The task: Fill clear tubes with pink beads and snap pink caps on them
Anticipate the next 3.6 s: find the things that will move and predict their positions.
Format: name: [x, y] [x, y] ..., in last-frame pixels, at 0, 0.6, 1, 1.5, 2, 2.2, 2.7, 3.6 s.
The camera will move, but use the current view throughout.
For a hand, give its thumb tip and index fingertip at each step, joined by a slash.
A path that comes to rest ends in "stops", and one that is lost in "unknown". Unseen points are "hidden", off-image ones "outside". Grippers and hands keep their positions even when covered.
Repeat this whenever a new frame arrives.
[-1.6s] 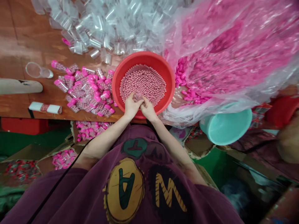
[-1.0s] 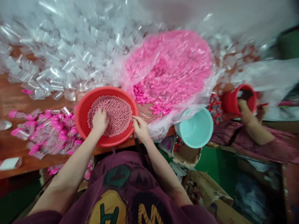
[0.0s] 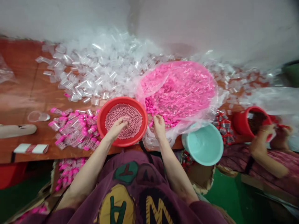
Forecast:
clear plastic tube: [126, 119] [122, 117] [125, 120] [125, 125] [124, 126] [126, 126] [126, 129] [128, 130]
pink cap: [155, 116] [130, 118] [132, 120] [130, 119] [131, 123] [128, 122] [128, 126] [130, 126]
left hand: [129, 123]/[129, 120] [130, 119]/[124, 116] [132, 123]/[129, 119] [126, 127]/[125, 124] [123, 126]/[124, 124] [125, 126]/[126, 124] [129, 125]/[128, 126] [132, 128]/[129, 129]
right hand: [153, 116]/[153, 116] [129, 121]/[131, 112] [133, 121]/[132, 115] [130, 122]/[131, 116] [132, 124]/[129, 121] [129, 124]/[127, 120] [130, 128]/[125, 125] [126, 136]/[129, 123]

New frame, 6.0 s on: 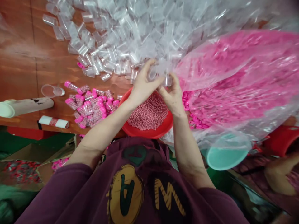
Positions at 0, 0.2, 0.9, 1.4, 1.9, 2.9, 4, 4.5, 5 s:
clear plastic tube: hidden hidden hidden [149, 119] [140, 109] [162, 116] [162, 130] [165, 136] [164, 137]
pink cap: hidden hidden hidden hidden hidden [181, 120] [169, 131] [171, 137] [169, 136]
bunch of clear plastic tubes: [159, 73] [148, 114] [143, 123] [145, 128] stops
left hand: [160, 75]/[155, 64] [150, 113]/[148, 107] [135, 126]/[136, 122] [145, 121]/[151, 115] [141, 111]/[141, 109] [164, 121]/[166, 112] [166, 130]/[165, 128] [172, 136]/[169, 134] [169, 134]/[170, 133]
right hand: [155, 85]/[162, 72] [146, 119]/[148, 111] [150, 112]/[152, 106] [150, 122]/[149, 117] [153, 123]/[153, 114] [183, 121]/[183, 119] [173, 135]/[169, 129] [173, 142]/[170, 136] [173, 146]/[171, 135]

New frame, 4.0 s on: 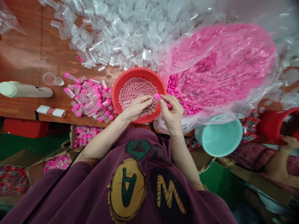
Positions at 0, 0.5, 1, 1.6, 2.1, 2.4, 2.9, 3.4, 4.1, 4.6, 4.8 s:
clear plastic tube: [153, 101] [155, 105] [154, 106] [153, 106] [127, 93] [91, 93] hidden hidden hidden hidden hidden
pink cap: [157, 96] [160, 102] [158, 104] [158, 104] [132, 92] [95, 90] hidden hidden hidden hidden hidden
clear plastic tube: hidden hidden hidden hidden hidden hidden [135, 99] [141, 97] [154, 96] [142, 95] [142, 93]
pink cap: hidden hidden hidden hidden hidden hidden hidden hidden hidden [168, 96] [166, 105]
left hand: [155, 99]/[156, 100] [160, 102]/[158, 103] [158, 103]/[160, 104] [156, 106]/[157, 107] [128, 95]/[131, 93] [98, 96]/[96, 88] [133, 100]/[135, 96] [143, 97]/[142, 93] [155, 101]/[158, 94] [144, 95]/[145, 94] [142, 95]/[142, 95]
right hand: [160, 99]/[157, 96] [162, 107]/[159, 101] [162, 110]/[160, 102] [162, 106]/[156, 97] [151, 101]/[149, 98] [144, 100]/[139, 94] [141, 100]/[139, 96] [139, 100]/[137, 96] unknown

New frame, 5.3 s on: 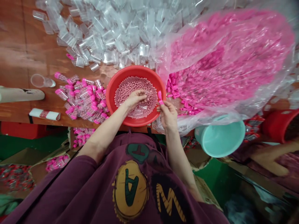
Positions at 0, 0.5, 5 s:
clear plastic tube: [146, 95] [144, 101] [84, 97]
pink cap: [161, 102] [149, 94] [88, 94]
left hand: [148, 97]/[148, 93] [147, 102]/[148, 96] [95, 97]/[94, 90]
right hand: [161, 103]/[162, 102] [152, 95]/[150, 91] [129, 110]/[128, 103]

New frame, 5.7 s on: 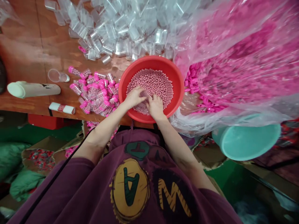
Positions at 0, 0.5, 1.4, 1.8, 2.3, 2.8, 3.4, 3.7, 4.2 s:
clear plastic tube: [145, 95] [162, 89] [168, 99] [153, 104] [156, 99] [158, 102] [150, 106] [147, 103] [150, 106]
pink cap: hidden hidden hidden hidden [193, 89] [180, 92] [156, 99] [148, 99] [151, 101]
left hand: [143, 98]/[145, 92] [161, 91]/[164, 91] [170, 103]/[173, 97] [154, 103]/[152, 107] [153, 87]/[163, 92] [159, 99]/[158, 96] [147, 104]/[148, 104] [147, 103]/[148, 101] [154, 102]/[153, 102]
right hand: [146, 103]/[146, 96] [169, 109]/[165, 104] [174, 102]/[168, 94] [161, 109]/[158, 109] [191, 88]/[192, 89] unknown

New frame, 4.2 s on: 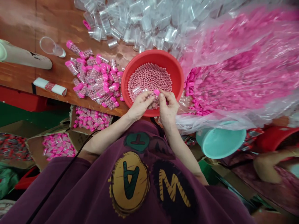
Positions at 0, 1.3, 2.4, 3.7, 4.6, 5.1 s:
pink cap: [156, 93] [160, 114] hidden hidden hidden hidden
clear plastic tube: hidden hidden [139, 89] [158, 86] [166, 96] [159, 97]
pink cap: hidden hidden hidden hidden [191, 97] [164, 94]
right hand: [161, 93]/[157, 91] [167, 90]/[145, 93] [148, 99]/[148, 94] [191, 102]/[188, 100] [190, 97]/[190, 96] [166, 98]/[163, 91]

